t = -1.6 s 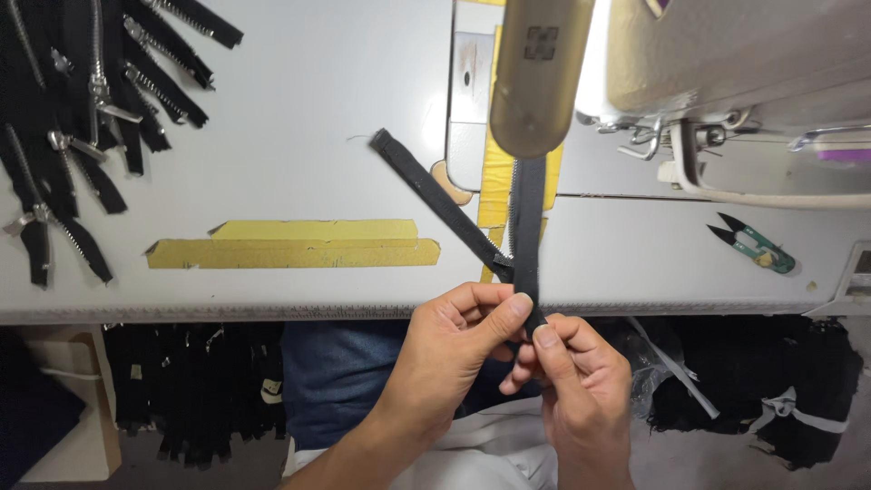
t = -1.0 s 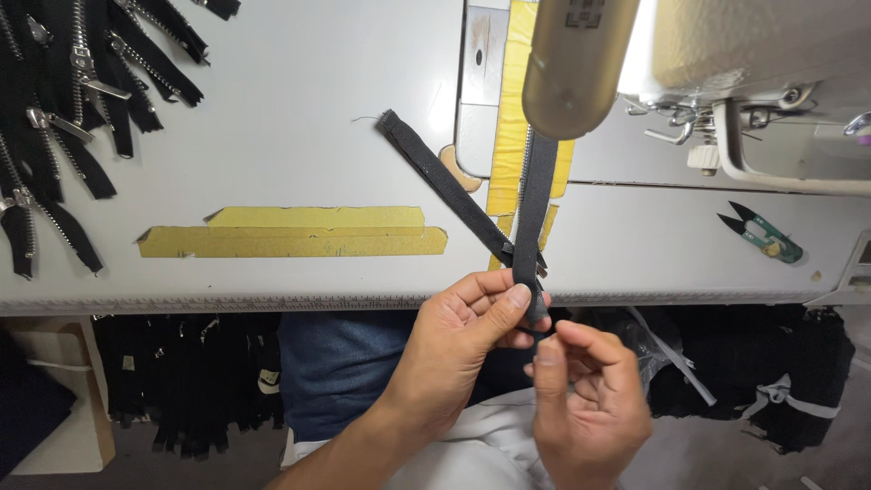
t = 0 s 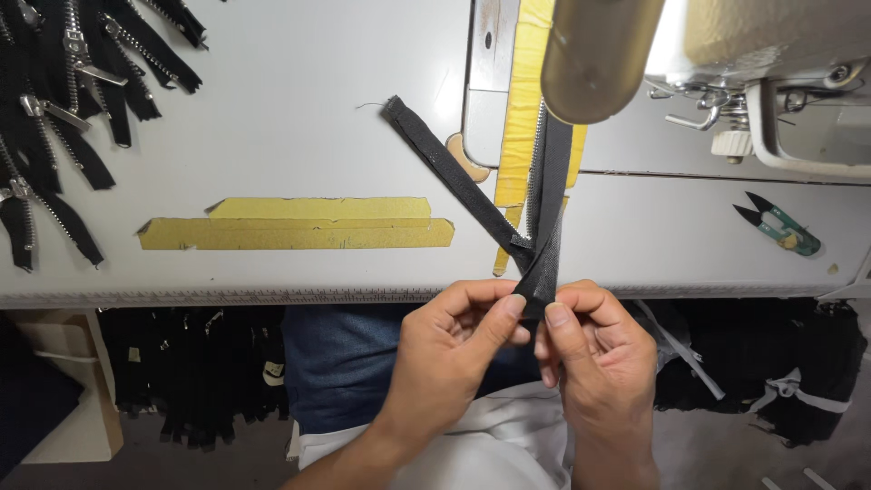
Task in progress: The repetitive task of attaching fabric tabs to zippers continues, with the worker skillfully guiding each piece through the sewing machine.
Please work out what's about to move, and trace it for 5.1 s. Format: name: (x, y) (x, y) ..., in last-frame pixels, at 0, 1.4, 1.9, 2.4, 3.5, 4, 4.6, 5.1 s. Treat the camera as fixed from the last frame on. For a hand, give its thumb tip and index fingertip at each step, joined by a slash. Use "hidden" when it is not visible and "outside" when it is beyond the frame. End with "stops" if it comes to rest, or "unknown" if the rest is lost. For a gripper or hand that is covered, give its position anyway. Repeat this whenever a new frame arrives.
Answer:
black zipper with metal teeth: (512, 240) (512, 240) (512, 240) (512, 240) (512, 240) (526, 241) (538, 224) (538, 224)
black fabric strip: (553, 184) (541, 177) (547, 178) (546, 178) (561, 197) (593, 193) (499, 202) (505, 199)
left hand: (518, 317)/(521, 300) (515, 329)/(513, 311) (521, 340)/(520, 318) (514, 341)/(521, 318) (553, 342)/(546, 318) (519, 157)/(543, 143) (506, 153)/(517, 140) (518, 134)/(529, 129)
right hand: (556, 314)/(547, 318) (535, 325)/(534, 327) (545, 336)/(533, 326) (542, 327)/(540, 324) (579, 312)/(616, 297) (579, 281)/(597, 278) (516, 323)/(557, 308) (575, 102)/(582, 107)

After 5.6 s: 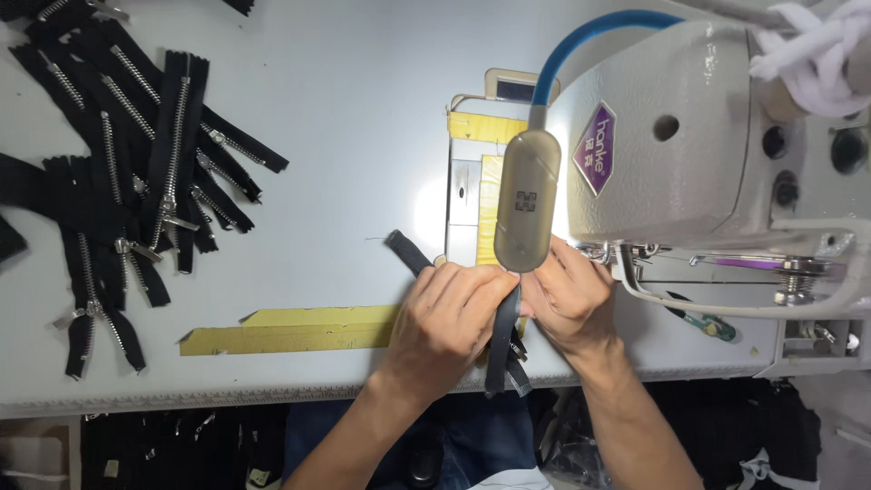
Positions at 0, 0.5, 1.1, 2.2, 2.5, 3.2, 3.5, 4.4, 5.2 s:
black zipper with metal teeth: (514, 343) (501, 288) (497, 299) (501, 308) (501, 308) (501, 309) (498, 317) (494, 320) (489, 314)
black fabric strip: (505, 313) (529, 285) (515, 283) (521, 287) (521, 287) (517, 288) (513, 291) (516, 282) (522, 279)
left hand: (496, 288)/(519, 287) (487, 316)/(507, 287) (481, 301)/(501, 283) (492, 252)/(501, 229) (493, 251)/(504, 225) (499, 253)/(500, 228) (498, 252)/(498, 229) (491, 239)/(496, 208) (483, 204)/(488, 218)
right hand: (523, 266)/(530, 273) (531, 261)/(529, 268) (522, 267)/(506, 248) (539, 271)/(514, 265) (533, 273)/(511, 270) (534, 283)/(513, 267) (535, 282)/(515, 268) (539, 268)/(523, 258) (534, 260)/(505, 247)

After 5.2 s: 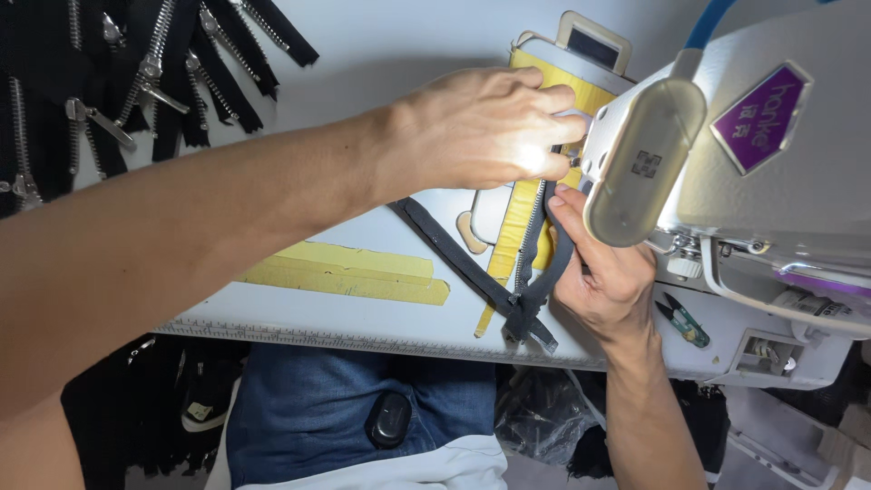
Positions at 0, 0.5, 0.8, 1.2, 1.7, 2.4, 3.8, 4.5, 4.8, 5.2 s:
black zipper with metal teeth: (517, 279) (525, 278) (524, 272) (530, 278) (530, 289) (530, 289) (515, 266) (524, 262) (528, 260) (533, 259)
left hand: (532, 157)/(533, 175) (525, 166)/(535, 171) (528, 165)/(540, 170) (523, 161)/(543, 166) (534, 174)/(555, 177) (525, 177)/(551, 173) (509, 204)/(497, 239) unknown
right hand: (581, 230)/(556, 210) (570, 233)/(547, 208) (582, 234)/(550, 209) (575, 238)/(550, 214) (568, 240)/(547, 215) (576, 242)/(550, 226) (574, 280)/(580, 274) (545, 281)/(554, 279) stops

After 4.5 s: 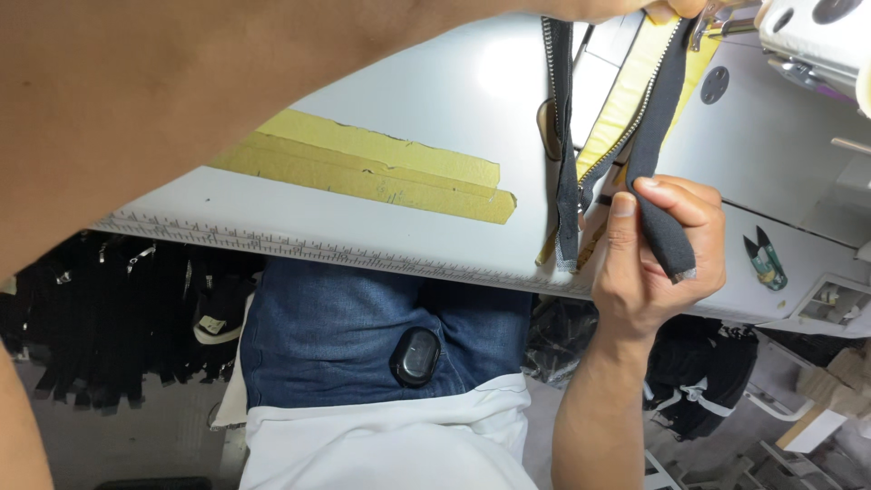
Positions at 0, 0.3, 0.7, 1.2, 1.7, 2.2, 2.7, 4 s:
black zipper with metal teeth: (626, 171) (629, 169) (632, 168) (618, 168) (643, 179) (700, 163) (699, 197) (650, 123)
black fabric strip: (646, 150) (653, 147) (675, 146) (754, 174) (686, 179) (737, 152) (693, 165) (656, 145)
right hand: (634, 201)/(646, 199) (634, 205)/(644, 198) (637, 206)/(657, 198) (761, 225)/(799, 233) (661, 234)/(684, 246) (649, 285)/(667, 273) (669, 289)/(697, 285) (665, 171)/(654, 149)

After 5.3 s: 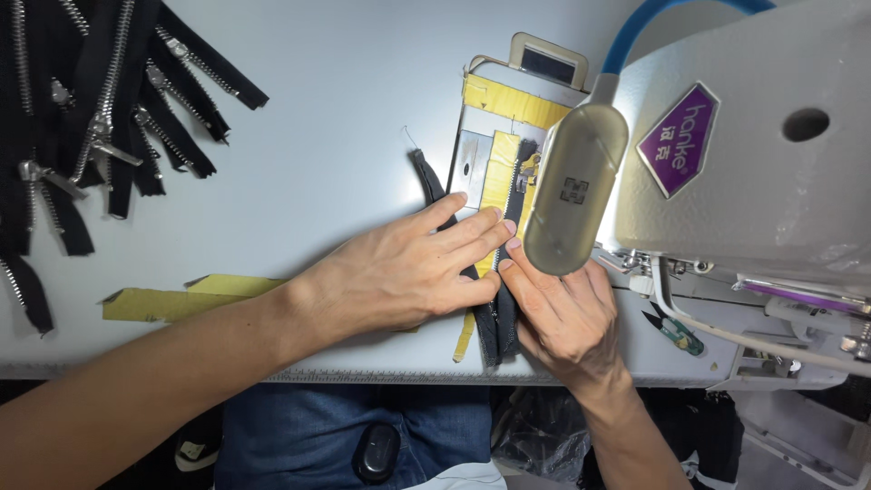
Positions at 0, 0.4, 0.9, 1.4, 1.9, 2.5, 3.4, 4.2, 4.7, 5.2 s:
black zipper with metal teeth: (498, 259) (500, 269) (497, 275) (489, 279) (493, 282) (494, 281) (495, 244) (503, 241) (530, 257) (524, 271)
black fabric strip: (508, 265) (524, 283) (517, 277) (505, 272) (507, 264) (508, 273) (509, 239) (521, 277) (532, 279) (523, 280)
left hand: (471, 280)/(482, 280) (495, 250)/(488, 234) (485, 229)/(479, 236) (481, 233)/(510, 226) (481, 234)/(503, 224) (487, 223)/(514, 201) (474, 305)/(493, 282) (505, 275)/(512, 256) (517, 286)/(533, 258) (507, 283)/(530, 272)
right hand: (517, 300)/(507, 271) (561, 286)/(523, 272) (554, 292)/(519, 271) (518, 300)/(503, 270) (524, 292)/(506, 272) (518, 290)/(505, 266) (519, 281)/(510, 251) (518, 294)/(528, 279) (536, 323)/(555, 305) (539, 271)/(549, 257)

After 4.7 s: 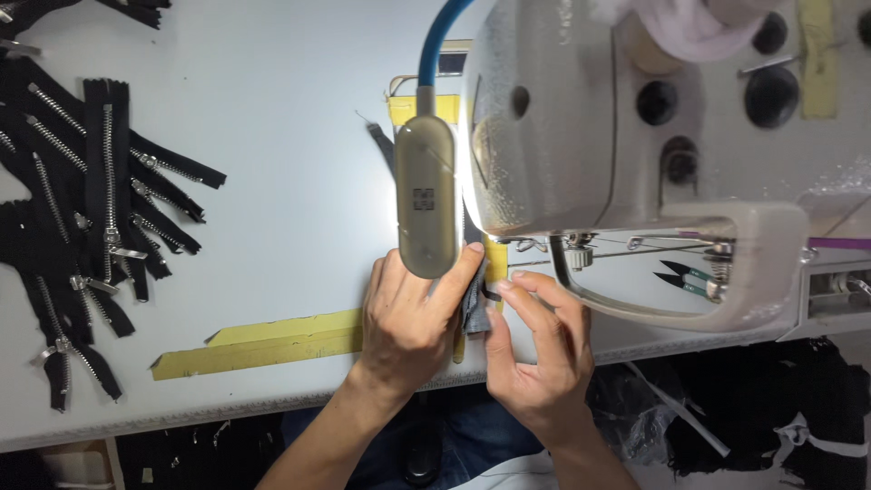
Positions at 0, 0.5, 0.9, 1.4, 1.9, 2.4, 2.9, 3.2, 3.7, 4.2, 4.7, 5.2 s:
black zipper with metal teeth: (470, 252) (462, 268) (431, 249) (428, 247) (427, 256) (429, 271) (439, 261) (446, 269) (450, 276) (446, 277) (439, 257) (434, 249)
black fabric strip: (476, 272) (473, 274) (455, 281) (459, 278) (464, 278) (462, 276) (473, 269) (470, 270) (469, 272) (467, 275) (452, 247) (451, 243)
left hand: (460, 283)/(476, 252) (448, 282)/(468, 268) (446, 279)/(432, 247) (432, 303)/(456, 286) (443, 314)/(456, 300) (463, 337)/(459, 304) (466, 303)/(467, 283) (463, 313)/(463, 292) (476, 316)/(473, 292) (478, 328)/(462, 292) (457, 307)/(470, 313) (421, 292)/(427, 282)
right hand: (501, 313)/(508, 292) (498, 260)/(500, 245) (475, 278)/(477, 251) (477, 285)/(468, 286) (489, 297)/(486, 281) (478, 285)/(492, 260) (480, 297)/(502, 270) (475, 304)/(502, 278) (482, 309)/(507, 280) (516, 330)/(509, 276) (476, 278)/(466, 260) (464, 273)/(452, 260)

